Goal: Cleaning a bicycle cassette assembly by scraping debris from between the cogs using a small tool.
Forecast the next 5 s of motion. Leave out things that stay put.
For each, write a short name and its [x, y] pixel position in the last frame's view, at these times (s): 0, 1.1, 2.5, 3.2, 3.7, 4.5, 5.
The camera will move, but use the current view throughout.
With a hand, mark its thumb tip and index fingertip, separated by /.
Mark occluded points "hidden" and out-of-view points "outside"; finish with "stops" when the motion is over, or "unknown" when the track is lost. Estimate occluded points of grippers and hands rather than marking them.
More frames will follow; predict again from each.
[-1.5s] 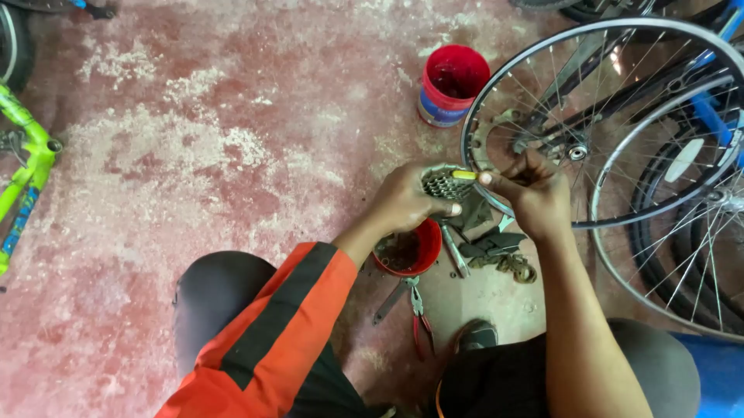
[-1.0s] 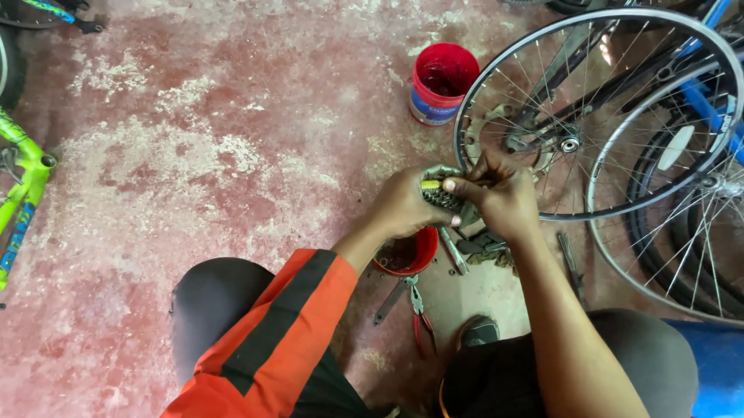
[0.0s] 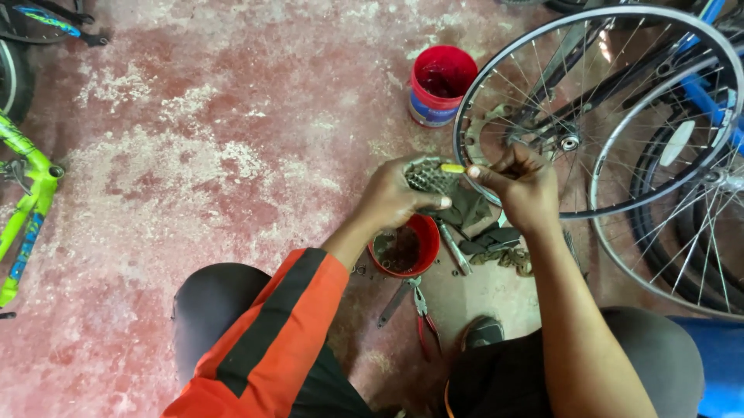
yellow toothbrush: [474, 171] [466, 177] [469, 180] [471, 177] [449, 189] [445, 191] [465, 179]
left hand: [447, 211]/[438, 163] [431, 198]/[421, 150] [434, 204]/[428, 156] [439, 200]/[426, 150] [443, 212]/[433, 157] [443, 210]/[435, 158] [439, 211]/[429, 155]
right hand: [469, 172]/[491, 174] [452, 179]/[478, 181] [462, 180]/[486, 181] [463, 180]/[487, 181] [441, 187]/[464, 188] [438, 190]/[462, 189] [455, 179]/[478, 182]

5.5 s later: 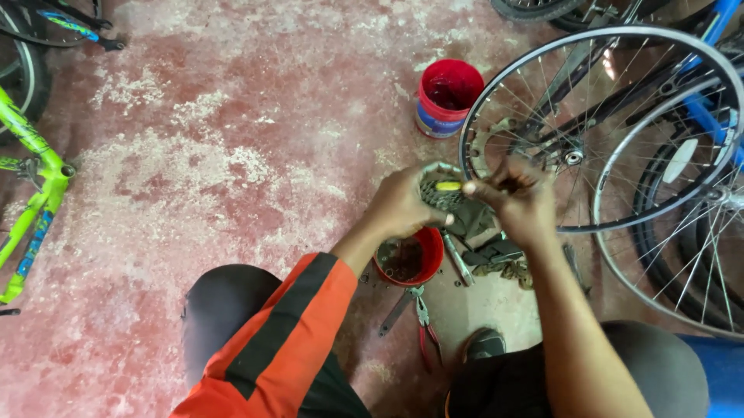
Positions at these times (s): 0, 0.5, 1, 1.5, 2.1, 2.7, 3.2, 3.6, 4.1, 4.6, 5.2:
metal bicycle cassette: [441, 192] [443, 199] [439, 190] [431, 174] [429, 174] [432, 173] [436, 172] [437, 171] [425, 160] [417, 151] [420, 160]
yellow toothbrush: [472, 187] [462, 192] [474, 186] [469, 192] [476, 185] [480, 181] [493, 169] [497, 164] [494, 164] [473, 170] [460, 190]
left hand: [455, 225]/[445, 167] [455, 228]/[448, 172] [446, 223]/[441, 168] [435, 205]/[428, 155] [438, 201]/[423, 156] [440, 201]/[426, 153] [435, 191]/[425, 146] [434, 188]/[424, 144] [425, 157]/[418, 138] [423, 155]/[417, 136] [421, 168]/[415, 146]
right hand: [460, 188]/[487, 191] [454, 191]/[481, 195] [457, 187]/[484, 189] [450, 192]/[478, 196] [459, 186]/[483, 190] [472, 180]/[494, 185] [489, 165]/[506, 178] [495, 161]/[506, 170] [494, 164]/[498, 167] [476, 172]/[485, 172] [465, 203]/[476, 188]

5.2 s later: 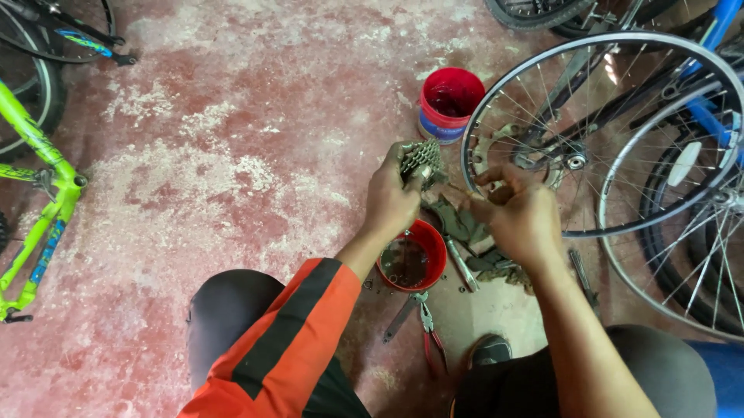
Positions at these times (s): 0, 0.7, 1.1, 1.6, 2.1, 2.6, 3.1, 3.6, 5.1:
yellow toothbrush: [460, 193] [466, 199] [443, 217] [442, 220] [447, 219] [439, 218] [464, 202] [444, 220] [456, 211]
left hand: [422, 172]/[416, 150] [425, 176]/[420, 158] [424, 183]/[423, 162] [432, 186]/[423, 166] [424, 184]/[421, 166] [425, 181]/[420, 164] [431, 185]/[429, 167] [426, 181]/[423, 164] [424, 179]/[419, 163]
right hand: [466, 205]/[476, 190] [462, 210]/[465, 203] [435, 226]/[436, 233] [439, 231]/[445, 244] [443, 224]/[444, 236] [441, 221]/[439, 248] [467, 211]/[470, 206] [439, 235]/[447, 242] [462, 222]/[461, 219]

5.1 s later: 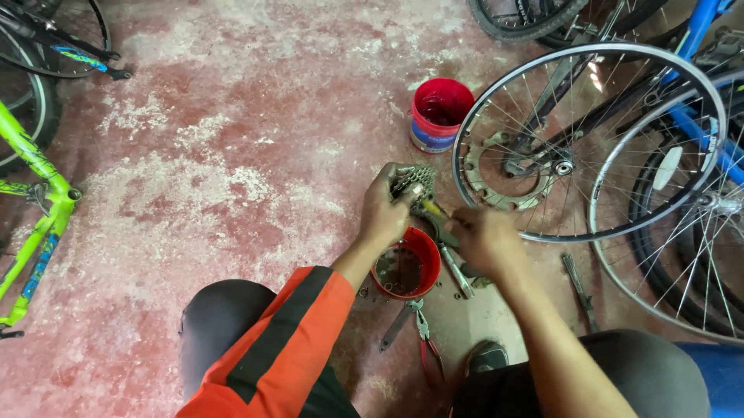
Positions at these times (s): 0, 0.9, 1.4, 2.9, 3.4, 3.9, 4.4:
metal bicycle cassette: [413, 185] [410, 188] [413, 186] [421, 197] [429, 193] [433, 185] [433, 181]
yellow toothbrush: [445, 217] [455, 245] [493, 245] [398, 266] stops
left hand: [414, 187]/[408, 171] [409, 195]/[401, 183] [402, 175]/[398, 167] [429, 202]/[412, 183] [439, 217]/[422, 182] [434, 197]/[439, 167] [441, 199]/[425, 147]
right hand: [452, 228]/[451, 225] [444, 218]/[440, 233] [490, 215]/[478, 230] [461, 255]/[465, 260] [491, 271]/[494, 278] [512, 245]/[518, 254] [549, 98]/[547, 116]

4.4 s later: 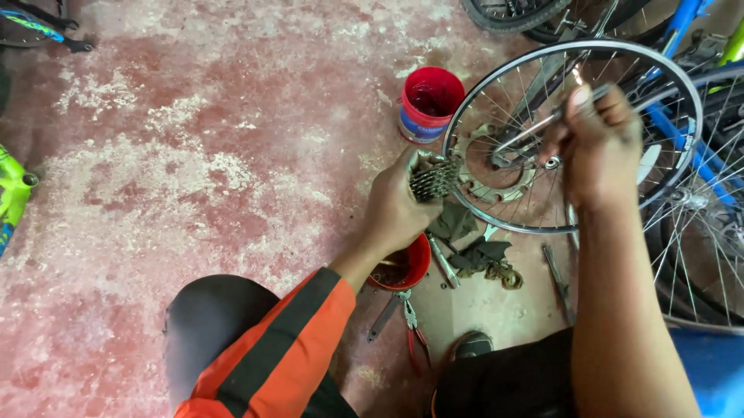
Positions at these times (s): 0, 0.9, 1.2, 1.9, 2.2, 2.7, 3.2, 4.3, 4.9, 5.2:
metal bicycle cassette: [434, 180] [446, 190] [442, 188] [436, 188] [445, 187] [445, 188] [445, 187] [452, 192] [451, 202] [450, 202]
thin screwdriver with black handle: [556, 116] [520, 174] [509, 175] [498, 180] [493, 183] [518, 175] [521, 179] [521, 177] [472, 196] [479, 188]
left hand: [441, 201]/[426, 142] [446, 204]/[457, 174] [446, 201]/[453, 170] [440, 200]/[446, 165] [451, 203]/[453, 162] [448, 206]/[456, 166] [454, 205]/[452, 165] [448, 210]/[449, 167] [430, 220]/[446, 174] [437, 221]/[448, 171]
right hand: [572, 94]/[568, 116] [551, 154]/[534, 160] [537, 159]/[523, 162] [515, 168]/[511, 169] [507, 170]/[508, 172] [538, 161]/[532, 167] [541, 165]/[536, 171] [541, 162]/[537, 169] [462, 200]/[462, 188] [476, 191]/[470, 184]

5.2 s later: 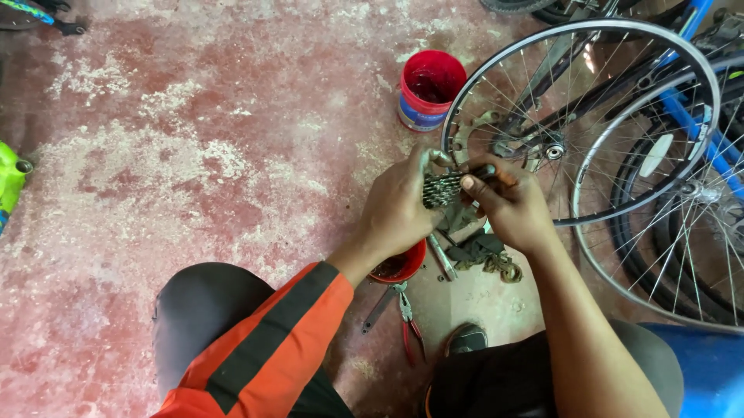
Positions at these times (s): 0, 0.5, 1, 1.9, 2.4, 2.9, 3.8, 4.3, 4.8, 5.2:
thin screwdriver with black handle: [470, 176] [463, 176] [520, 174] [490, 182] [478, 191] [517, 171] [507, 179] [517, 166] [506, 172] [494, 177]
left hand: [429, 209]/[439, 158] [435, 212]/[443, 159] [441, 204]/[448, 161] [444, 204]/[451, 155] [459, 203]/[455, 160] [457, 198]/[453, 163] [459, 191]/[450, 168] [458, 195]/[442, 168] [461, 201]/[437, 168] [460, 198]/[448, 162]
right hand: [466, 179]/[461, 172] [458, 174]/[458, 168] [522, 166]/[512, 169] [487, 167]/[484, 178] [465, 182]/[466, 184] [531, 154]/[518, 165] [504, 174]/[509, 179] [526, 153]/[519, 161] [512, 161]/[508, 170] [486, 169]/[486, 175]

